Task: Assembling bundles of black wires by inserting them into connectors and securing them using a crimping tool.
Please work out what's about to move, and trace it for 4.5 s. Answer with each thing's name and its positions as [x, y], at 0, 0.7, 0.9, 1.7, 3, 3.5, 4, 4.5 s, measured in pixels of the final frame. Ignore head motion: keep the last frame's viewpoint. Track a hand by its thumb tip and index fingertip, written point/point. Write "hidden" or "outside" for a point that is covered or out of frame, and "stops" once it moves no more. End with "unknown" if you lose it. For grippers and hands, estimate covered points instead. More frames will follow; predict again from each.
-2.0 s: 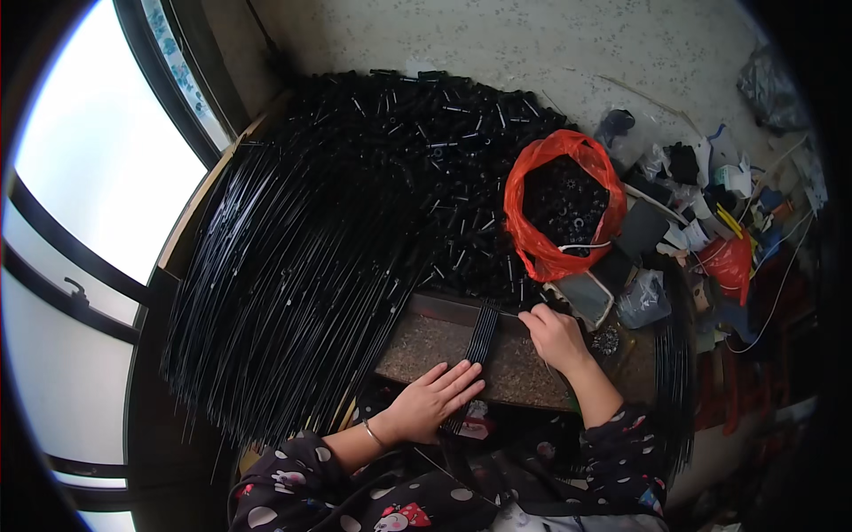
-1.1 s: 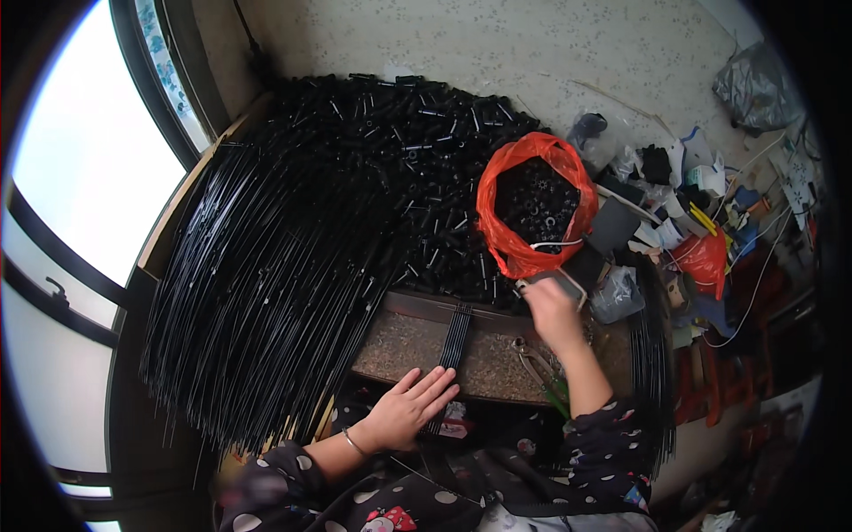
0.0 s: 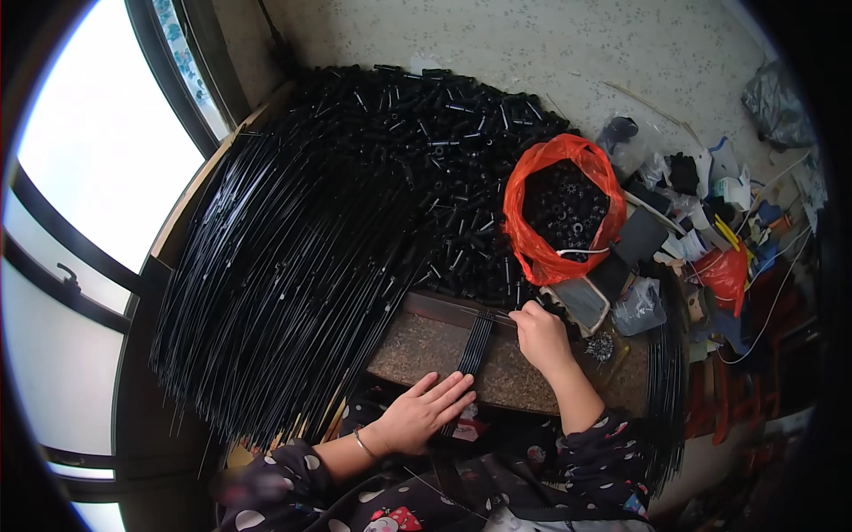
bundle of black wire ribs: [471, 359] [471, 359] [471, 359] [471, 359] [481, 364] [579, 388] [493, 425] [491, 418]
right hand: [521, 322]/[513, 319] [519, 323]/[510, 317] [516, 322]/[507, 315] [516, 314]/[511, 311] [501, 396]/[449, 396] [589, 399]/[574, 384] [519, 395]/[508, 389] [511, 384]/[502, 380]

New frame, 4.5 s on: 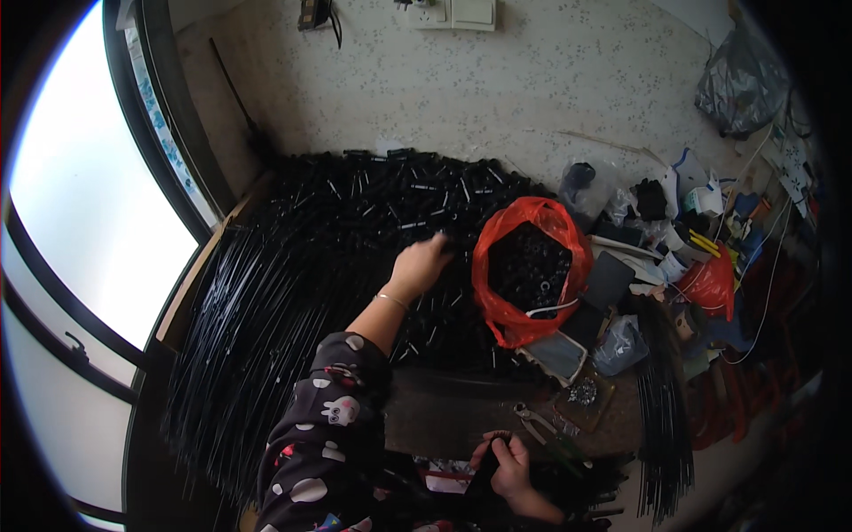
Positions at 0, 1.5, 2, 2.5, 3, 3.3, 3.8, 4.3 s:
bundle of black wire ribs: [485, 472] [470, 500] [467, 510] stops
black tubular connector: [446, 243] [440, 441] [429, 455] [422, 459] [420, 457] [421, 461] [423, 466] [431, 469]
left hand: [447, 257]/[440, 246] [471, 439]/[469, 441] [455, 469]/[460, 454] [453, 475]/[456, 462] [449, 472]/[453, 458] [449, 475]/[455, 458] [450, 475]/[452, 458] [460, 480]/[457, 466]
right hand: [496, 440]/[487, 437] [475, 471]/[477, 467] [478, 473]/[486, 463] [476, 473]/[482, 463] [472, 474]/[480, 465] [469, 476]/[477, 466] [468, 476]/[477, 465] [471, 472]/[470, 467]

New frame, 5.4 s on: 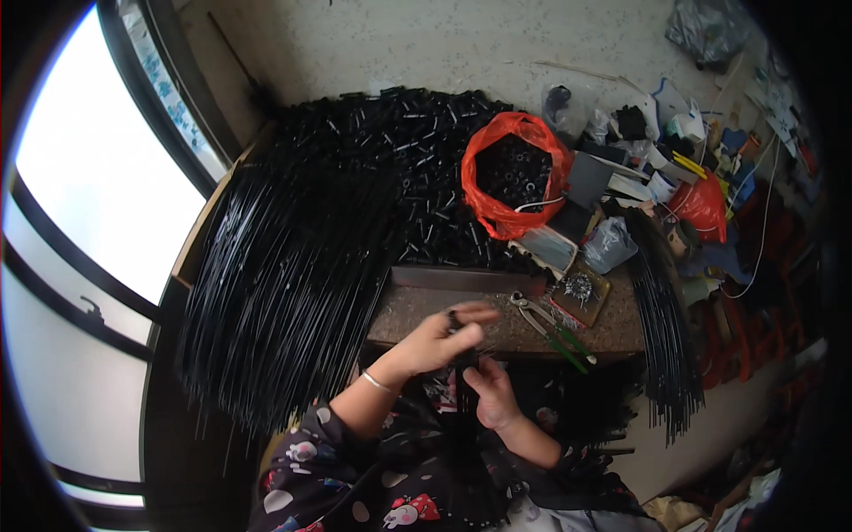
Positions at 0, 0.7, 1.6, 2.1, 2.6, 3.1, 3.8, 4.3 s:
bundle of black wire ribs: [466, 399] [466, 403] [471, 413] [469, 417] [472, 425] [489, 373] [449, 372] [456, 350]
black tubular connector: [455, 323] [460, 327] [486, 351] [490, 354] [500, 384] [518, 312] [464, 353] [464, 329]
left hand: [476, 327]/[490, 308] [468, 341]/[455, 317] [474, 383]/[472, 356] [473, 383]/[474, 360] [472, 397]/[474, 392] [453, 370]/[463, 304] [456, 382]/[469, 351] [479, 366]/[472, 338]
right hand: [468, 368]/[466, 368] [471, 368]/[461, 365] [482, 378]/[473, 361] [488, 377]/[478, 362] [499, 405]/[467, 372] [500, 351]/[504, 339] [461, 384]/[474, 367] [460, 362]/[473, 349]

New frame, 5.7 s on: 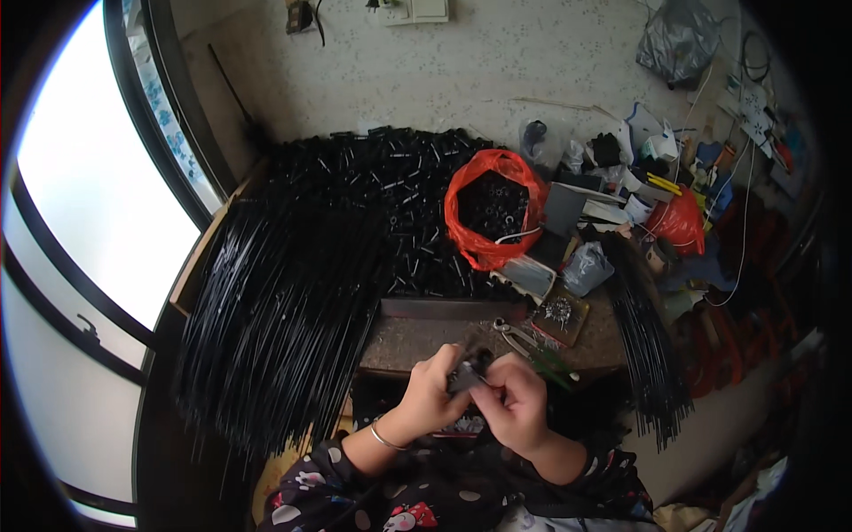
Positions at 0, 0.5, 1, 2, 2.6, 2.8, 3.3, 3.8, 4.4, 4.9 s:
bundle of black wire ribs: [462, 376] [398, 377] [374, 341] [406, 343] [384, 332] [401, 327] [397, 331] [402, 322] [389, 344] [374, 344]
black tubular connector: [478, 362] [406, 374] [381, 326] [428, 330] [395, 315] [421, 311] [417, 317] [417, 310] [398, 338] [385, 340]
green-handled crimping pliers: [531, 351] [530, 346] [497, 379] [477, 394] [471, 399] [474, 398] [479, 387] [465, 397] [468, 398] [491, 373]
thin silver binding wire: hidden [424, 398] [410, 355] hidden hidden hidden hidden hidden hidden hidden
left hand: [469, 382]/[470, 359] [447, 396]/[432, 383] [438, 390]/[401, 290] [456, 408]/[440, 326] [429, 402]/[419, 324] [450, 398]/[428, 316] [445, 396]/[421, 316] [447, 359]/[428, 326] [451, 361]/[426, 327] [404, 382]/[404, 358]
right hand: [474, 391]/[482, 385] [540, 390]/[540, 358] [523, 416]/[534, 407] [498, 430]/[494, 401] [494, 425]/[493, 391] [474, 438]/[473, 398] [491, 399]/[502, 356] [474, 435]/[455, 409] [464, 426]/[470, 405] [531, 408]/[533, 396]

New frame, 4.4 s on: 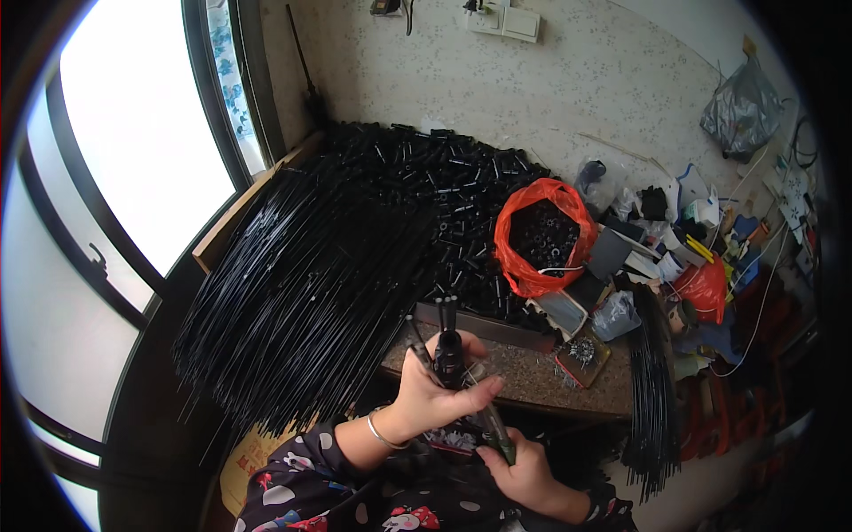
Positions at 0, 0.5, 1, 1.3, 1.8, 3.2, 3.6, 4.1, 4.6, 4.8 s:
bundle of black wire ribs: [439, 359] [427, 357] [417, 349] [449, 354] [440, 334] [483, 358] [460, 350] [470, 349] [524, 384] [509, 392]
black tubular connector: [450, 355] [439, 355] [429, 346] [466, 351] [461, 328] [501, 352] [470, 350] [482, 346] [543, 375] [526, 386]
green-handled crimping pliers: [491, 423] [522, 403] [523, 395] [496, 441] [489, 434] [493, 431] [578, 343] [554, 347] [609, 358] [604, 366]
left hand: [498, 387]/[479, 350] [453, 401]/[450, 375] [451, 390]/[443, 366] [473, 389]/[469, 350] [475, 358]/[474, 343] [517, 391]/[500, 368] [508, 385]/[493, 350] [515, 380]/[503, 354] [558, 414]/[550, 358] [546, 425]/[536, 366]
right hand: [482, 449]/[492, 430] [553, 443]/[559, 432] [570, 423]/[561, 412] [539, 459]/[517, 462] [499, 465]/[486, 458] [479, 465]/[473, 460] [570, 370]/[577, 363] [575, 363]/[577, 354] [542, 397]/[556, 383] [528, 408]/[546, 391]

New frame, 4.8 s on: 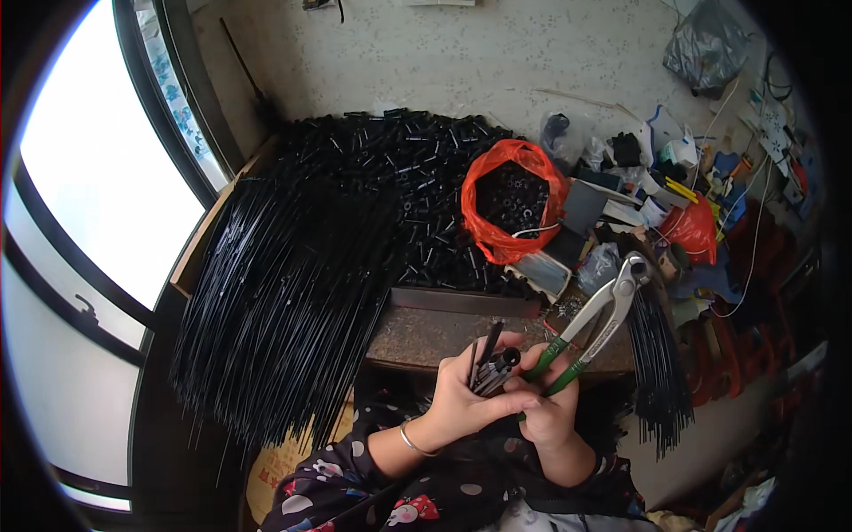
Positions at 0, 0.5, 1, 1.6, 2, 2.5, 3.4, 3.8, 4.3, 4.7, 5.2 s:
bundle of black wire ribs: [489, 370] [474, 380] [431, 350] [446, 354] [421, 355] [323, 348] [498, 400] [520, 361] [550, 331] [541, 339] [468, 404]
black tubular connector: [506, 360] [489, 374] [440, 337] [470, 344] [436, 344] [337, 345] hidden hidden hidden hidden hidden
green-handled crimping pliers: [590, 329] [576, 313] [491, 422] [506, 405] [495, 407] [537, 350] [531, 342] stops
thin silver binding wire: hidden hidden hidden hidden hidden hidden hidden [524, 357] [564, 296] [555, 300] [487, 370]
small black ring connector: hidden hidden hidden hidden hidden hidden hidden hidden hidden [511, 236] [476, 369]
left hand: [534, 401]/[515, 337] [514, 419]/[515, 349] [481, 388]/[458, 354] [492, 374]/[474, 344] [483, 378]/[463, 356] [383, 371]/[369, 364] [469, 406]/[464, 421] [527, 366]/[503, 368] [487, 219]/[486, 219] [508, 238]/[512, 227] [464, 366]/[470, 353]
right hand: [511, 384]/[529, 364] [503, 374]/[523, 352] [496, 442]/[474, 411] [505, 431]/[499, 399] [489, 432]/[484, 400] [539, 371]/[557, 355] [565, 384]/[564, 373] [539, 352]/[539, 346] [585, 304]/[579, 298] [570, 312]/[570, 306] [493, 377]/[492, 362]

